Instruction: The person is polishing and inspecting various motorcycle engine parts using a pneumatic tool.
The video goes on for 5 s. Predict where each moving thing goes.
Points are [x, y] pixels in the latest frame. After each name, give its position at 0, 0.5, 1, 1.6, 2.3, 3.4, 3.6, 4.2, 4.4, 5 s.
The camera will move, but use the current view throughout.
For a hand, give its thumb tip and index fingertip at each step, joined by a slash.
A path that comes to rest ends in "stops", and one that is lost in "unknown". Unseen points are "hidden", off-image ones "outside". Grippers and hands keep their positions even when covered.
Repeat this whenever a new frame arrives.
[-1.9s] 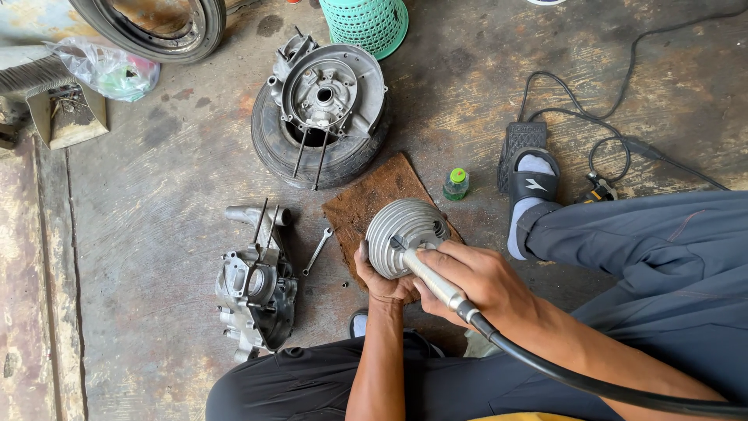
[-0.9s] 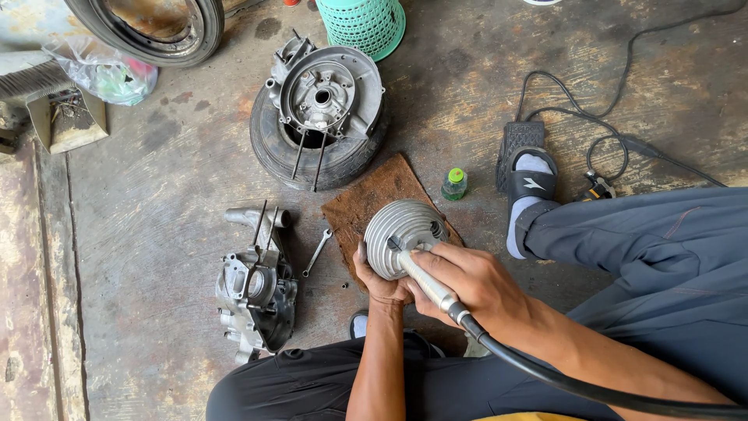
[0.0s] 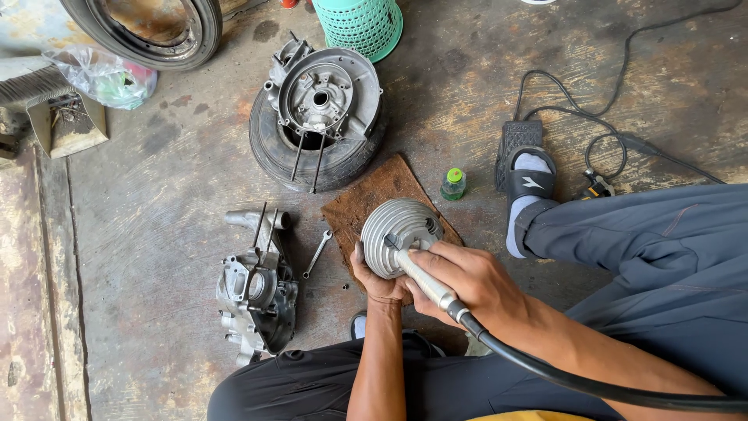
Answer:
silver rotary grinder with black flexible shaft: [427, 280] [430, 276] [430, 279] [429, 277] [431, 277] [432, 276] [435, 277] [498, 281] [513, 241] [493, 227]
left hand: [348, 247]/[380, 224] [351, 244]/[388, 222] [351, 244]/[386, 223] [354, 244]/[390, 222] [353, 243]/[389, 222] [354, 245]/[387, 222] [357, 246]/[389, 222] [351, 244]/[386, 215] [351, 245]/[388, 215] [355, 241]/[402, 207]
right hand: [412, 283]/[409, 260] [415, 278]/[410, 256] [416, 282]/[410, 258] [415, 283]/[410, 259] [417, 278]/[412, 256] [419, 277]/[412, 256] [418, 278]/[411, 256] [467, 291]/[461, 248] [489, 249]/[484, 209] [477, 234]/[470, 200]

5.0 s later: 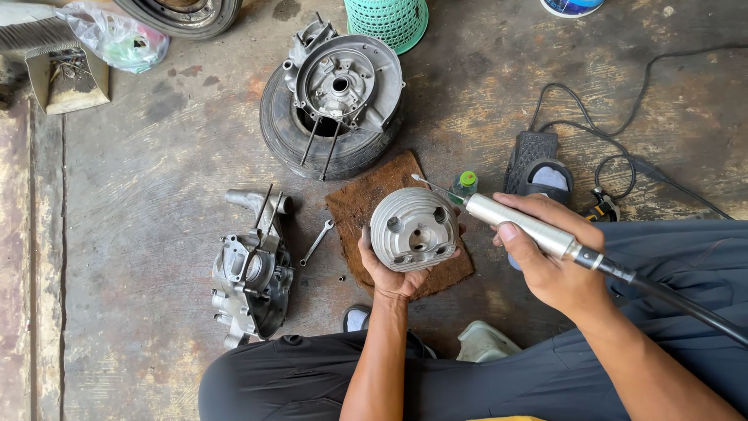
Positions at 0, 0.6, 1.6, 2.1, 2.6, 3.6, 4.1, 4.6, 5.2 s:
round finned aluminum cylinder head: [414, 229] [412, 227] [414, 226] [372, 218] [372, 218] [412, 208] [421, 207] [422, 214] [418, 223]
silver rotary grinder with black flexible shaft: [521, 227] [520, 230] [522, 231] [525, 218] [545, 206] [557, 142] [545, 206] [541, 213] [579, 249]
left hand: [365, 229]/[416, 200] [356, 221]/[418, 201] [367, 221]/[417, 198] [403, 224]/[348, 192] [365, 207]/[349, 208] [354, 212]/[399, 187] [370, 204]/[412, 185] [375, 194]/[431, 187] [367, 206]/[424, 201]
right hand: [504, 233]/[499, 197] [499, 227]/[495, 202] [502, 237]/[500, 201] [506, 221]/[503, 185] [525, 210]/[523, 173] [564, 129]/[560, 145] [551, 195]/[548, 209] [554, 207]/[542, 227] [450, 188]/[452, 159]

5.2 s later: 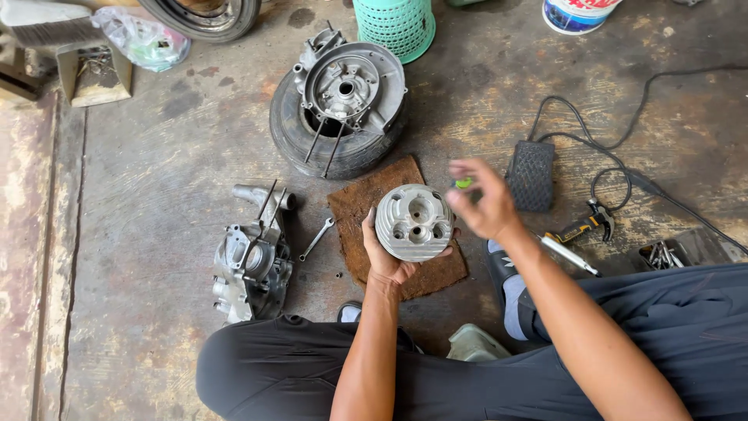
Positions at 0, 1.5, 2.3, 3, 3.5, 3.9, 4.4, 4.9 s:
round finned aluminum cylinder head: [414, 222] [355, 210] [375, 214] [371, 219] [362, 220] [359, 221] stops
crankcase half with tubular arm and studs: [254, 260] [247, 258] [264, 280] [277, 274] stops
left hand: [366, 203]/[421, 202] [255, 261]/[228, 249] [279, 292]/[243, 264] [289, 290]/[258, 260] [294, 292]/[263, 262] [292, 290]/[262, 260] stops
right hand: [446, 190]/[449, 162] [355, 226]/[367, 202] [367, 222]/[387, 207] [365, 225]/[385, 212] [358, 225]/[375, 210] [355, 228]/[371, 211] [353, 230]/[370, 213] [351, 234]/[369, 215]

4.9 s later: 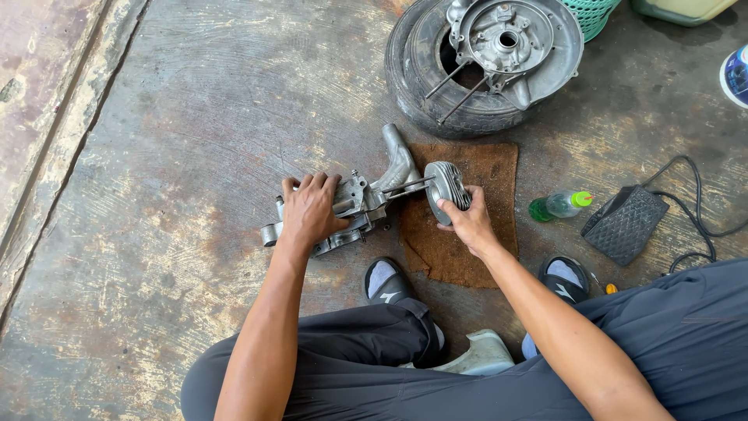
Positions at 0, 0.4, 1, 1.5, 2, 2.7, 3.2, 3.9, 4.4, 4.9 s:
round finned aluminum cylinder head: [446, 192] [446, 191] [445, 194] [443, 190] [440, 193] [439, 191] [435, 208] [431, 203] stops
left hand: [348, 223]/[336, 180] [344, 223]/[338, 182] [346, 226]/[336, 183] [349, 227]/[338, 184] [349, 228]/[337, 183] [349, 227]/[337, 184] [346, 237]/[340, 179] [377, 222]/[356, 182] stops
right hand: [438, 203]/[459, 191] [437, 205]/[458, 190] [439, 211]/[460, 185] [442, 212]/[452, 161] [438, 210]/[449, 161] [434, 219]/[446, 166] [429, 196]/[434, 174] [419, 203]/[422, 178] stops

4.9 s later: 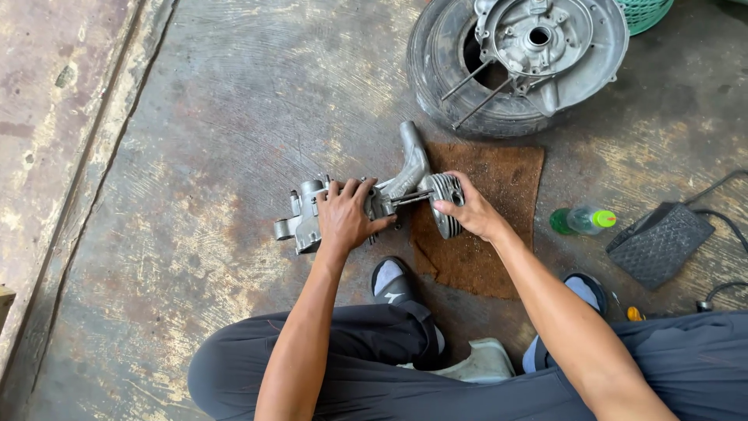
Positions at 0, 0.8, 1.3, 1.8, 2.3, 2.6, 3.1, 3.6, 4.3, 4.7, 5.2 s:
round finned aluminum cylinder head: [446, 205] [442, 205] [443, 206] [457, 201] [500, 196] [516, 200] [539, 214] [544, 230] [515, 215] [496, 218] [472, 197]
crankcase half with tubular arm and studs: [352, 206] [352, 205] [352, 206] [352, 206] [354, 213] [353, 223] [351, 232] stops
left hand: [393, 220]/[373, 180] [392, 221]/[374, 182] [393, 220]/[373, 182] [392, 222]/[373, 182] [391, 223]/[367, 178] [412, 209]/[388, 167] [496, 217]/[489, 182] [546, 290]/[517, 192] [449, 190]/[494, 192] [460, 192]/[467, 189] [435, 175]/[436, 162]
right hand: [434, 204]/[443, 176] [428, 209]/[441, 176] [432, 209]/[447, 178] [446, 201]/[459, 174] [495, 188]/[504, 164] [540, 192]/[525, 160] [599, 196]/[564, 179] [601, 201]/[563, 185] [586, 198]/[549, 188] [666, 191]/[634, 176] [539, 222]/[533, 214]

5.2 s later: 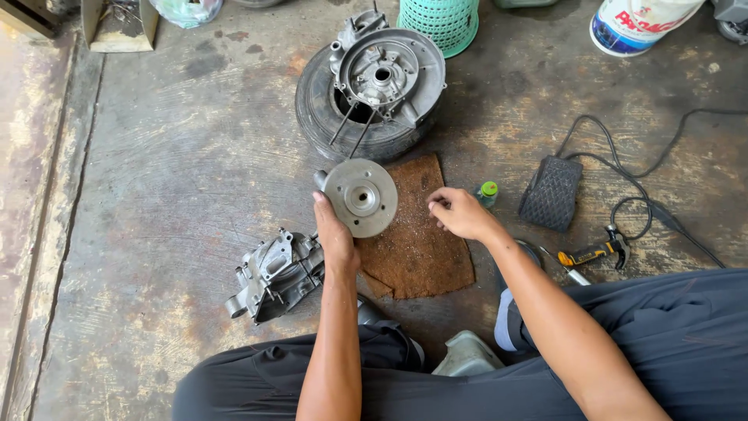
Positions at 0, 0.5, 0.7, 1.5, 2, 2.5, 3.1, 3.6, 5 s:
round finned aluminum cylinder head: [360, 198] [397, 218] [400, 221] [364, 214] [350, 209] [322, 208] [385, 221] [391, 211] [393, 200]
crankcase half with tubular arm and studs: [282, 270] [282, 270] [282, 270] [282, 270] [282, 270] [282, 270] [282, 270] [302, 255] [248, 215]
brown rag: [414, 232] [414, 232] [414, 232] [413, 226] [410, 195] [408, 210] [453, 249] stops
left hand: [317, 187]/[327, 184] [353, 189]/[362, 203] [361, 196]/[369, 208] [329, 193]/[336, 202] [310, 194]/[320, 201] [274, 196]/[289, 199] [339, 201]/[354, 208] [310, 268]/[283, 233] [263, 215]/[227, 209]
right hand: [434, 206]/[431, 203] [413, 206]/[418, 168] [424, 197]/[425, 185] [451, 248]/[463, 250] [427, 203]/[436, 196] [437, 186]/[445, 181] [401, 203]/[396, 185] [396, 204]/[398, 185] [395, 194]/[400, 176]

